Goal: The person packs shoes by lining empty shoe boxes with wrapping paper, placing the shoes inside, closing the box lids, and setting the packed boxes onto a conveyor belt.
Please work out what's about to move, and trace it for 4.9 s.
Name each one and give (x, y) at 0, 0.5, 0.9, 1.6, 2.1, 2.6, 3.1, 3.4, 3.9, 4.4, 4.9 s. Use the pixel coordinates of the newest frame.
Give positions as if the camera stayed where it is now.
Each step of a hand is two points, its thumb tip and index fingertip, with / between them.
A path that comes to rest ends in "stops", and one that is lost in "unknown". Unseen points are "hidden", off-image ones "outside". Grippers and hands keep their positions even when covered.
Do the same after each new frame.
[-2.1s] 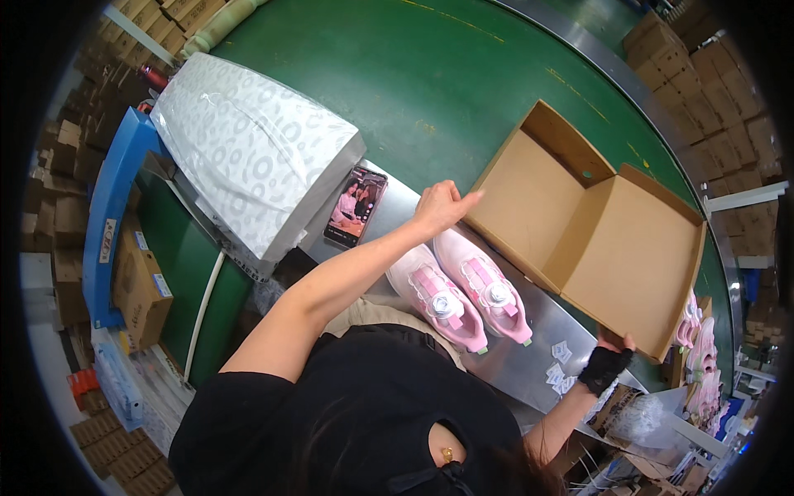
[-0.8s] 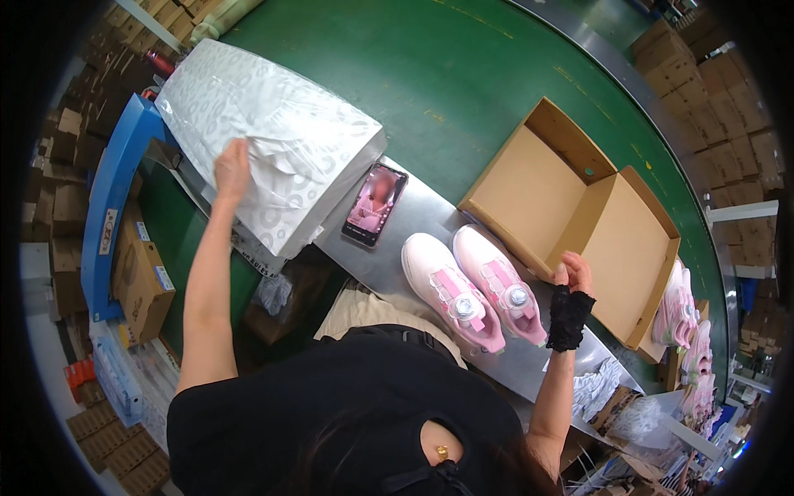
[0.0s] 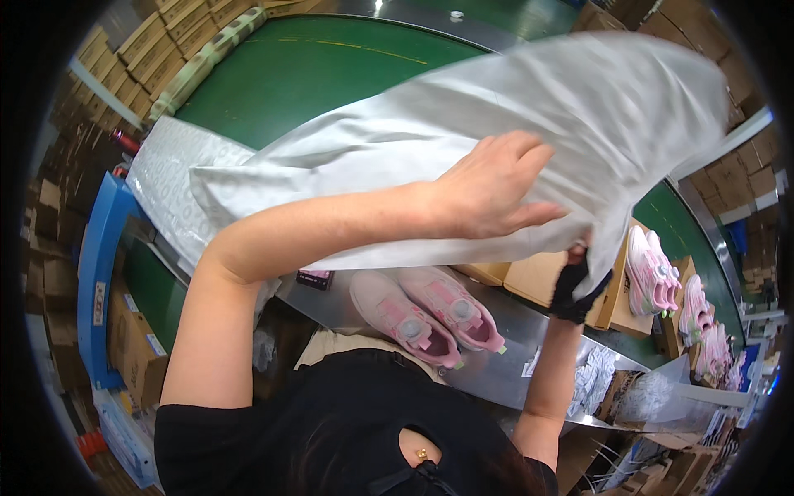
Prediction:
brown cardboard shoe box: (546, 275) (546, 275) (546, 275) (546, 275) (546, 275) (546, 275) (546, 275) (546, 275) (546, 275) (492, 167) (451, 165)
patterned white wrapping paper: (484, 155) (529, 218) (557, 230) (526, 192) (511, 190) (504, 185) (504, 185) (504, 185) (504, 185) (504, 185) hidden
pink sneaker: (403, 320) (403, 320) (393, 307) (454, 189) hidden hidden hidden hidden hidden hidden hidden
pink sneaker: (452, 309) (452, 309) (452, 309) (452, 309) (452, 309) (449, 298) (416, 215) (413, 158) (453, 170) hidden hidden
left hand: (552, 210)/(546, 157) (384, 173)/(361, 139) (409, 188)/(403, 196) (399, 116)/(396, 134) (465, 229)/(481, 202) (431, 285)/(450, 243) (384, 247)/(384, 193) (403, 151)/(403, 161) (441, 186)/(443, 195) (377, 173)/(394, 198) (417, 183)/(416, 196)
right hand: (599, 232)/(599, 224) (606, 357)/(608, 354) (416, 352)/(425, 349) (448, 213)/(456, 220) (516, 282)/(535, 267) (466, 344)/(476, 335) (541, 362)/(560, 357) (543, 365)/(546, 367) (470, 268)/(485, 245) (501, 262)/(523, 246) (484, 264)/(479, 231)

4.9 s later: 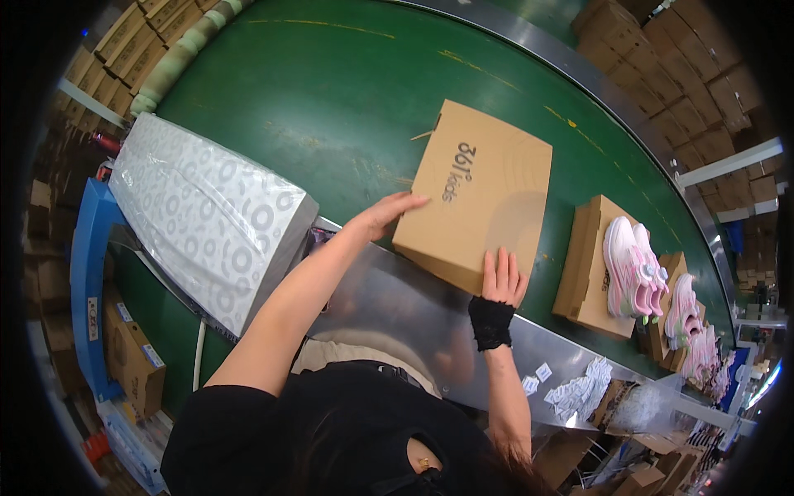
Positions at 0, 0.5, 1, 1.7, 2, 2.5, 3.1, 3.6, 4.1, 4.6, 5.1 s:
brown cardboard shoe box: (478, 196) (269, 234) (155, 339) (180, 361) (166, 345) (141, 317) (150, 410) stops
brown cardboard shoe box: (595, 267) (595, 267) (595, 267) (595, 267) (595, 267) (595, 267) (595, 267) (595, 267) (595, 267) (595, 267) (570, 247)
pink sneaker: (623, 270) (623, 270) (623, 270) (623, 270) (623, 270) (623, 270) (623, 270) (623, 270) (603, 253) (545, 297) (426, 361)
pink sneaker: (648, 268) (648, 268) (648, 268) (648, 268) (648, 268) (648, 268) (648, 268) (648, 268) (636, 267) (583, 294) (451, 324)
small white desiccant packet: hidden hidden hidden hidden hidden hidden (545, 364) (467, 353) (415, 308) (396, 279) (474, 298)
left hand: (429, 196)/(425, 206) (236, 264)/(271, 246) (160, 383)/(176, 364) (179, 399)/(191, 382) (152, 386)/(158, 386) (159, 334)/(157, 339) (334, 324)/(334, 311) (453, 352)/(460, 341) (410, 303)/(412, 303) (386, 273)/(389, 274) (469, 302)/(462, 299)
right hand: (495, 284)/(494, 252) (496, 284)/(520, 258) (462, 302)/(480, 274) (466, 307)/(485, 281) (465, 307)/(482, 280) (467, 309)/(485, 283) (539, 369)/(549, 365) (466, 353)/(478, 339) (591, 285)/(616, 267) (554, 328)/(576, 306) (522, 316)/(528, 299)

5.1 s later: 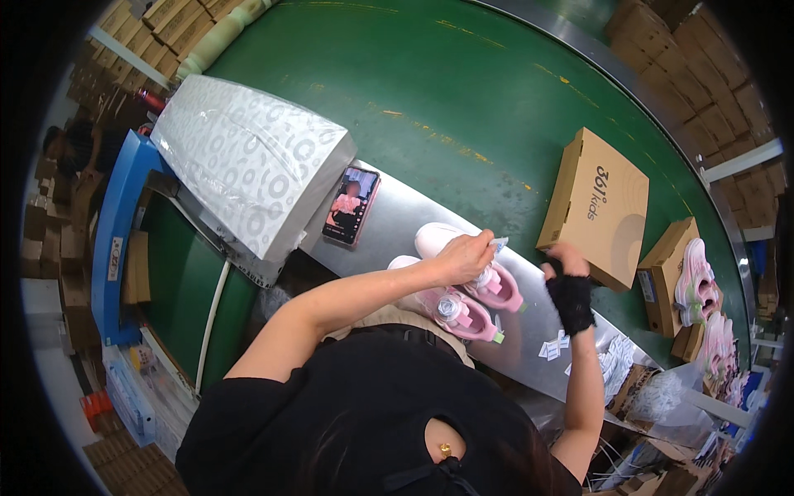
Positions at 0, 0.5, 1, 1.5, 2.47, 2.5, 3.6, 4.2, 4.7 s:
brown cardboard shoe box: (595, 208) (581, 201) (557, 202) stops
patterned white wrapping paper: hidden hidden (252, 151) (255, 154) (514, 87) (549, 85) (601, 212) (590, 147) (537, 123)
pink sneaker: (444, 306) (444, 306) (444, 306) (444, 306) (444, 306) (444, 306) (437, 287) hidden hidden
small white desiccant packet: (499, 244) (540, 223) hidden hidden hidden hidden hidden hidden hidden
left hand: (493, 247)/(486, 246) (535, 229)/(538, 215) (369, 176)/(365, 168) (271, 175)/(264, 164) (594, 102)/(583, 95) (616, 123)/(604, 105) (455, 149)/(450, 151) (514, 146)/(519, 145) (459, 184)/(470, 158)
right hand: (546, 271)/(552, 252) (587, 280)/(619, 262) (574, 333)/(564, 331) (499, 233)/(511, 212) (542, 211)/(551, 187) (563, 204)/(572, 188) (450, 320)/(463, 316) (461, 193)/(468, 188) (571, 280)/(587, 273)

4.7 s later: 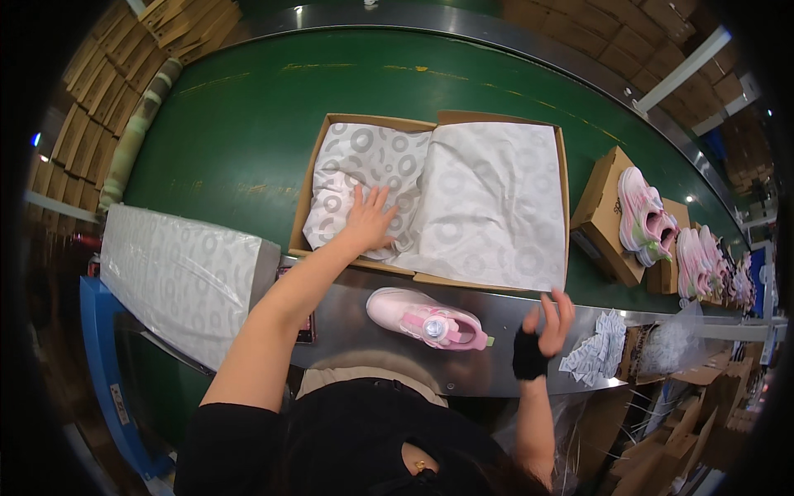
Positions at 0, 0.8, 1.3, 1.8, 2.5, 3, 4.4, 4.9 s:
brown cardboard shoe box: (432, 201) (432, 201) (463, 206) (424, 195) (281, 198) (171, 393) hidden hidden
pink sneaker: (427, 320) (388, 231) (436, 213) hidden hidden hidden hidden hidden
small white desiccant packet: hidden hidden hidden hidden hidden hidden (479, 356) (406, 347)
left hand: (393, 236)/(394, 205) (367, 266)/(359, 228) (435, 226)/(433, 234) (372, 221)/(357, 213) (198, 283)/(217, 265) (167, 417)/(183, 396) (381, 353)/(386, 335) (415, 340)/(416, 347)
right hand: (532, 305)/(546, 295) (431, 313)/(426, 274) (477, 280)/(473, 273) (462, 270)/(447, 245) (474, 282)/(489, 246) (486, 303)/(501, 282) (495, 355)/(498, 344) (422, 355)/(427, 345)

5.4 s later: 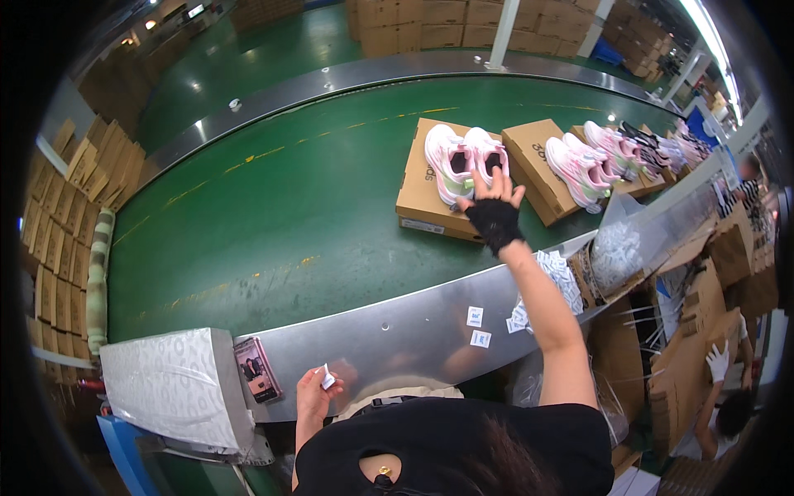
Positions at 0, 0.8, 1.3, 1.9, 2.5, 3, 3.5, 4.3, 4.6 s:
brown cardboard shoe box: (447, 184) (447, 184) (438, 179) (347, 215) (341, 239) (341, 239) (341, 239) (354, 243) (374, 237)
pink sneaker: (448, 164) (348, 352) (360, 377) stops
pink sneaker: (488, 159) (356, 306) (361, 339) stops
small white desiccant packet: (328, 378) (285, 304) (341, 315) (318, 275) (297, 311) (282, 317) stops
patterned white wrapping paper: hidden hidden hidden hidden (159, 394) (159, 394) (158, 384) (174, 393) (145, 371)
left hand: (321, 368)/(327, 370) (280, 298)/(285, 300) (340, 313)/(338, 317) (328, 272)/(326, 264) (306, 310)/(299, 301) (246, 361)/(245, 356) (199, 368)/(193, 364) (170, 394)/(172, 399) (119, 386)/(121, 375)
right hand: (463, 200)/(476, 170) (373, 361)/(356, 344) (412, 221)/(410, 208) (407, 289)/(407, 250) (451, 288)/(432, 279) unknown

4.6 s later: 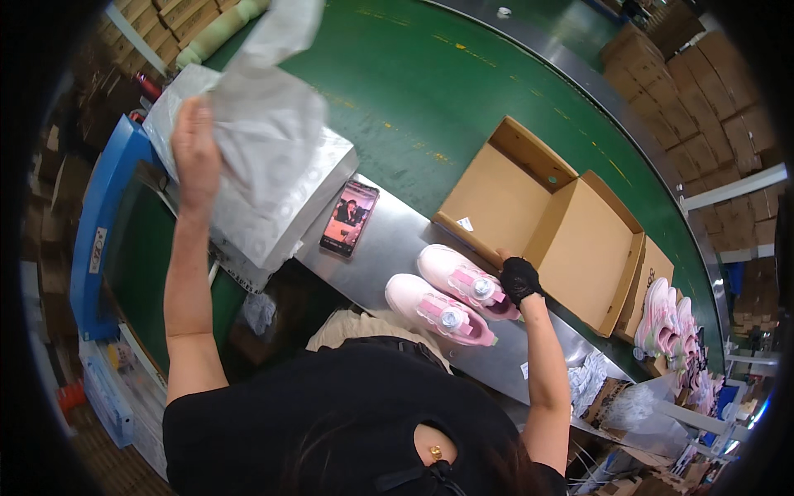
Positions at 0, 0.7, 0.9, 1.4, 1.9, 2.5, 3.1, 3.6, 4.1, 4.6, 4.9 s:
brown cardboard shoe box: (546, 226) (505, 192) (505, 192) (505, 192) (505, 192) (505, 192) (505, 192) (505, 192) (508, 195) (491, 178) (486, 172)
pink sneaker: (439, 311) (439, 311) (439, 311) (439, 311) (540, 186) hidden hidden hidden hidden hidden hidden
pink sneaker: (469, 281) (469, 281) (469, 281) (469, 281) (469, 281) (469, 281) (459, 282) (462, 180) (482, 193) hidden hidden
patterned white wrapping paper: (261, 118) (565, 235) (591, 223) (567, 230) (559, 201) (543, 190) (532, 174) (532, 174) (532, 174) hidden hidden
left hand: (204, 104)/(217, 97) (517, 242)/(524, 204) (447, 206)/(448, 169) (446, 170)/(440, 176) (410, 134)/(410, 137) (481, 189)/(487, 161) (456, 242)/(474, 209) (428, 206)/(434, 167) (487, 196)/(476, 207) (446, 162)/(443, 164) (446, 153)/(445, 168)
right hand: (505, 264)/(502, 251) (629, 287)/(625, 288) (655, 337)/(647, 334) (502, 336)/(521, 324) (532, 228)/(533, 223) (502, 236)/(525, 225) (463, 310)/(477, 304) (499, 260)/(503, 254) (501, 274)/(498, 270) (510, 254)/(510, 229) (511, 241)/(511, 215)

